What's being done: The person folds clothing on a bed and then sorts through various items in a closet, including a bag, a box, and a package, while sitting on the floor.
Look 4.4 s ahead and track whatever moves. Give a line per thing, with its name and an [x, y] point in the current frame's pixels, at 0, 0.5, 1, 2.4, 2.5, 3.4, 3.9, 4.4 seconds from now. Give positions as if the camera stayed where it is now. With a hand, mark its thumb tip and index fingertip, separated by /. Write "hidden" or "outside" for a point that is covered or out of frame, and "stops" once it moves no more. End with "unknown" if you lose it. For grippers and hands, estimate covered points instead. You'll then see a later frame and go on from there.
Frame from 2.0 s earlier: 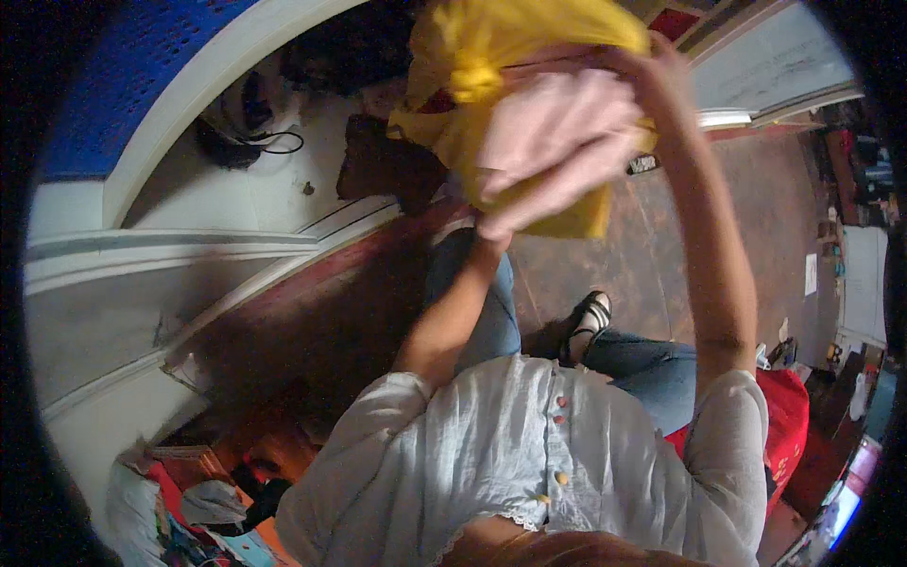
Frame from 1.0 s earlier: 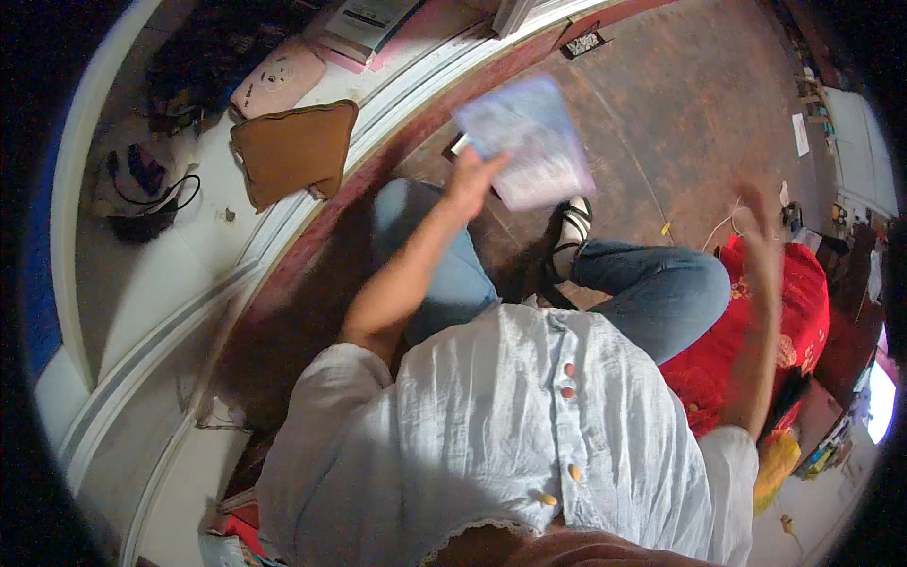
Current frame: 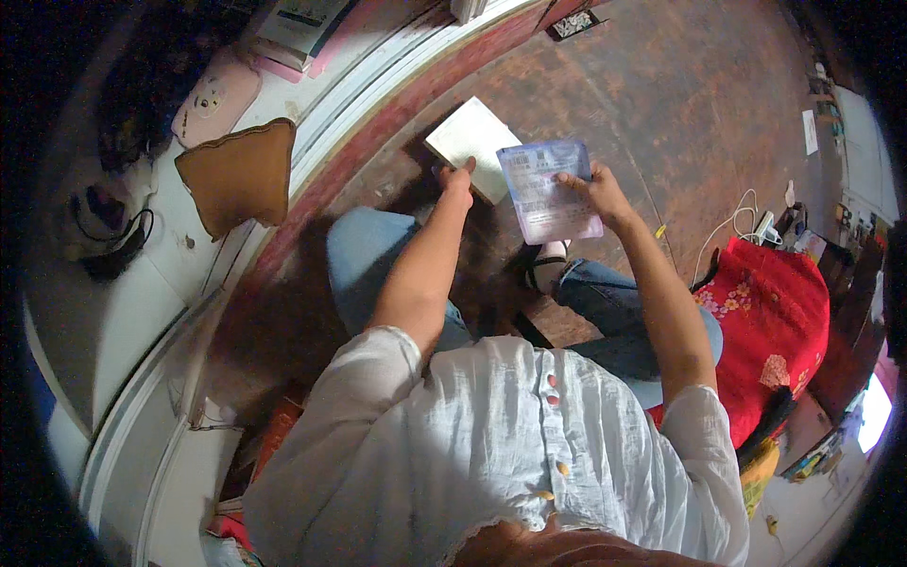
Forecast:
blue and pink printed packet: [550, 191] [550, 205] [565, 210] [523, 172] [520, 189] [536, 172] [539, 166] [544, 153]
pale green book: [472, 145] [498, 200] [521, 216] [502, 251] stops
blue and pink printed packet: [495, 119] [495, 119] [491, 174] [539, 109] [537, 123] [494, 170] [517, 100] hidden
stack of books with teal cover: [300, 28] [300, 28] [300, 28] [300, 28] outside [314, 22] [281, 17] [333, 143]
left hand: [474, 158]/[466, 159] [508, 211]/[510, 201] [475, 187]/[451, 170] [337, 34]/outside [331, 36]/outside [326, 58]/[312, 26] [296, 37]/[297, 26] [338, 131]/[347, 113]
right hand: [561, 178]/[561, 180] [561, 178]/[555, 176] [577, 193]/[577, 196] [554, 174]/[546, 154] [554, 182]/[547, 164] [572, 161]/[553, 157] [578, 150]/[562, 143] [574, 135]/[537, 131]

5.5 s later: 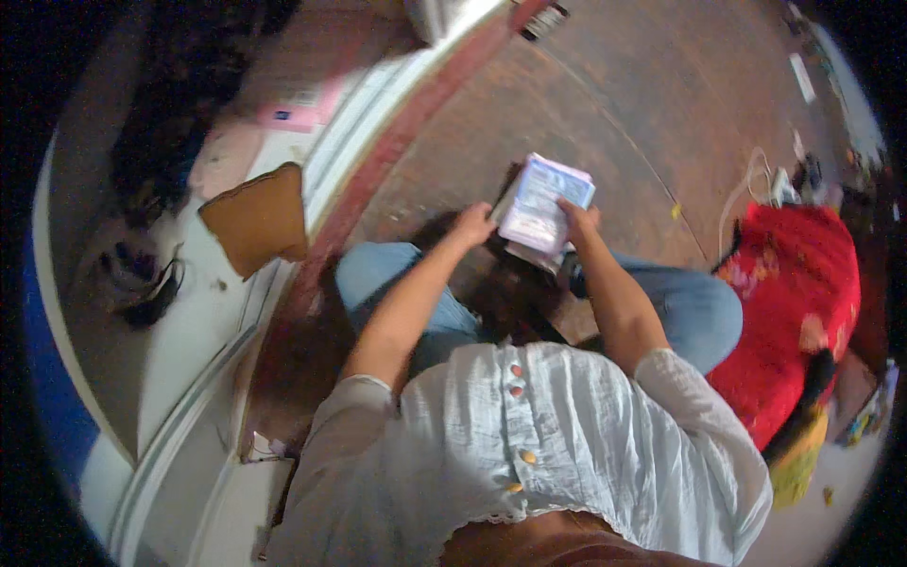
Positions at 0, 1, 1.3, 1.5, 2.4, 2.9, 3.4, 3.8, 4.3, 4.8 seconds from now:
blue and pink printed packet: [546, 204] [449, 155] [346, 117] [313, 77] [271, 67] stops
pale green book: [533, 257] [465, 241] [367, 181] [314, 149] hidden hidden hidden hidden hidden hidden
stack of books with teal cover: [506, 203] [480, 211] [397, 135] [358, 102] hidden hidden hidden hidden hidden hidden
brown zippered pouch: [258, 220] [258, 220] [258, 220] [240, 223] [228, 229] [234, 239] [236, 232] [190, 290] stops
black bag with colorful Jeans print: [177, 106] [177, 106] [177, 106] [177, 106] [177, 106] [177, 106] [162, 107] [142, 119] [237, 235] [263, 229]
black plastic bag: hidden hidden hidden hidden hidden hidden hidden hidden [226, 2] [252, 10]
left hand: [495, 221]/[490, 208] [437, 166]/[424, 156] [316, 182]/[289, 157] [317, 209]/[279, 175] [272, 231]/[263, 215] [278, 241]/[268, 228] [284, 241]/[268, 225] [203, 214]/[195, 191] [241, 313]/[241, 302] [264, 299]/[271, 292]
right hand: [560, 199]/[575, 203] [502, 138]/[491, 131] [401, 78]/[396, 83] [362, 48]/[361, 55] [267, 122]/[256, 106] outside outside outside [294, 99]/[298, 101] outside

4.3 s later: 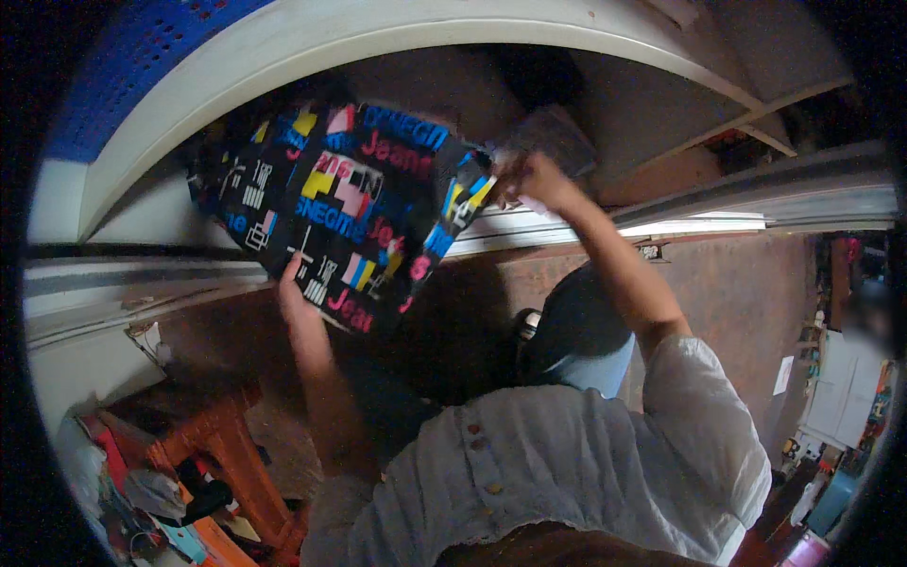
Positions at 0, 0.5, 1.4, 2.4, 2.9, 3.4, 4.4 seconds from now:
black bag with colorful Jeans print: [354, 198] [350, 208] [362, 182] [437, 184] [526, 83] [498, 84] [434, 98]
black plastic bag: [546, 74] [525, 80] [282, 247] [280, 165] [404, 175] [418, 177] [339, 211]
filled white plastic bag: [244, 128] [244, 128] [244, 128] [244, 128] [244, 128] [244, 128] [265, 99]
left hand: [299, 251]/[304, 243] [318, 260]/[324, 260] [321, 259]/[316, 254] [333, 185]/[337, 176] [395, 189]/[387, 185] [405, 193]/[404, 176] [333, 227]/[330, 215]
right hand: [508, 179]/[504, 180] [549, 100]/[546, 97] [356, 263]/[329, 250] [468, 81]/[457, 57] [605, 77]/[607, 60] [597, 74]/[602, 56] [317, 117]/[306, 97]

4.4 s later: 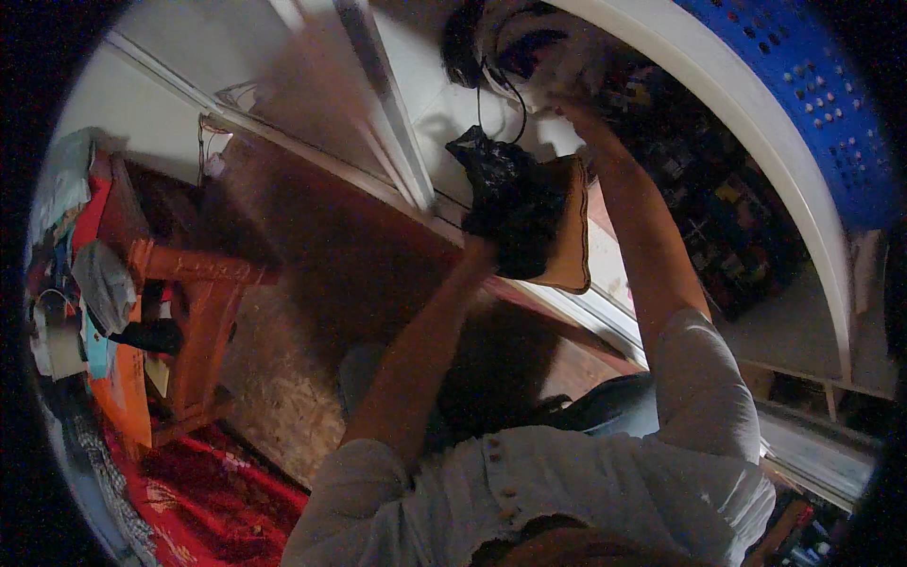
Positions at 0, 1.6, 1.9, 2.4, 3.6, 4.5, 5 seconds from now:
brown zippered pouch: [564, 227] [564, 227] [564, 227] [564, 227] [530, 217] [496, 290] [525, 277]
pink bear pouch: hidden [633, 220] [633, 220] hidden hidden hidden [622, 204]
black plastic bag: [510, 203] [515, 246] [535, 306] [604, 261] [629, 258] [625, 267] [643, 280]
filled white plastic bag: [550, 60] [565, 100] [557, 106] stops
thin black headband: [500, 106] hidden [592, 133] [622, 204] [452, 280] hidden hidden
left hand: [494, 210]/[495, 197] [496, 265]/[498, 241] [477, 313]/[485, 293] [576, 238]/[560, 235] [469, 254]/[466, 250] [466, 292]/[485, 291] [500, 291]/[509, 279]
right hand: [556, 112]/[558, 87] [526, 190]/[512, 175] [618, 86]/[586, 83] [642, 238]/[617, 206] [536, 254]/[570, 249] [617, 248]/[636, 235] [624, 192]/[627, 180]

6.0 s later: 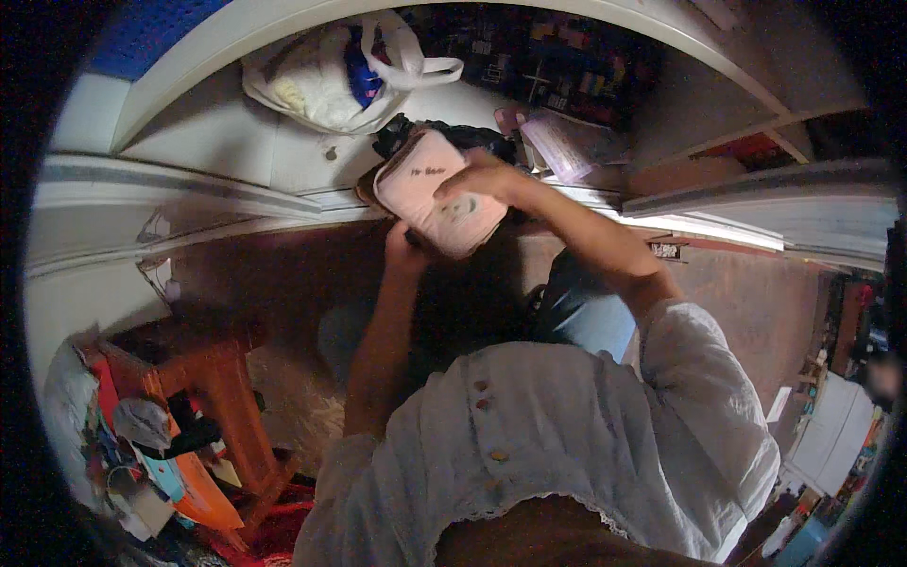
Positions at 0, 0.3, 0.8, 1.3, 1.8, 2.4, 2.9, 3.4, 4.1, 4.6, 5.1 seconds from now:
brown zippered pouch: [404, 206] [392, 211] [450, 180] [550, 119] hidden hidden hidden [525, 104] stops
pink bear pouch: [441, 193] [427, 202] [514, 147] [532, 74] [448, 126] stops
black plastic bag: [475, 142] [475, 142] [475, 142] [475, 142] [475, 142] [446, 168] [505, 197] [480, 218] [510, 211] [505, 261] [502, 268]
thin black headband: hidden hidden hidden [367, 191] [484, 141] [515, 82] [484, 122] hidden hidden [702, 214] [571, 273]
left hand: [419, 217]/[425, 201] [376, 223]/[405, 205] [416, 177]/[426, 152] [386, 170]/[397, 160] [458, 154]/[460, 127] [369, 248]/[367, 238] [449, 192]/[442, 177] [517, 287]/[532, 248] [443, 188]/[447, 165] [448, 163]/[455, 167] [442, 164]/[451, 170]
right hand: [445, 196]/[438, 179] [423, 197]/[432, 168] [520, 134]/[509, 139] [532, 57]/[545, 36] [474, 161]/[479, 157] [535, 106]/[536, 115] [589, 136]/[588, 148] [546, 221]/[537, 231] [590, 211]/[586, 205] [701, 243]/[693, 234] [564, 293]/[550, 280]

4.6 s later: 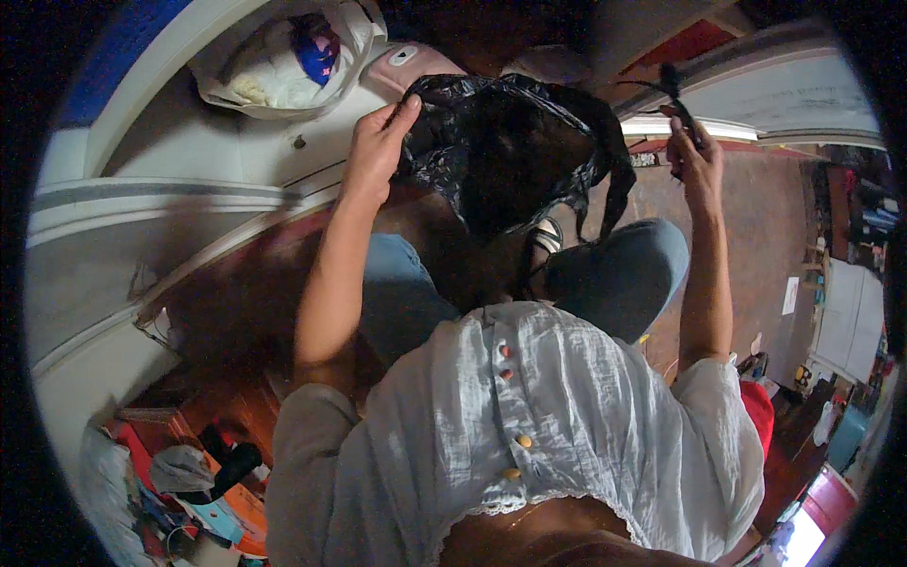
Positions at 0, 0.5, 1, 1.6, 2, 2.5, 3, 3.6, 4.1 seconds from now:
brown zippered pouch: [478, 32] [478, 32] [478, 32] [478, 32] [478, 32] [478, 32] [443, 76] [455, 198] [425, 200]
pink bear pouch: [407, 68] [407, 68] [407, 68] [428, 82] [443, 227] [423, 210] [399, 218] hidden hidden
black plastic bag: [503, 153] [526, 157] [462, 215] [437, 233] [448, 232] [443, 223] [411, 236] [424, 229] [441, 243]
thin black headband: [669, 96] [565, 169] hidden hidden hidden hidden hidden hidden hidden
left hand: [421, 97]/[428, 104] [416, 99]/[424, 106] [385, 220]/[415, 226] [359, 226]/[378, 229] [397, 216]/[418, 254] [378, 229]/[397, 231] [366, 235]/[383, 232] [435, 252]/[439, 242] [352, 234]/[371, 221]
right hand: [677, 122]/[667, 117] [564, 186]/[547, 182] [461, 199]/[457, 203] [448, 78]/[446, 76] [442, 203]/[433, 214] [445, 73]/[445, 55] [451, 41]/[445, 31] [435, 220]/[429, 221] [475, 209]/[478, 189]

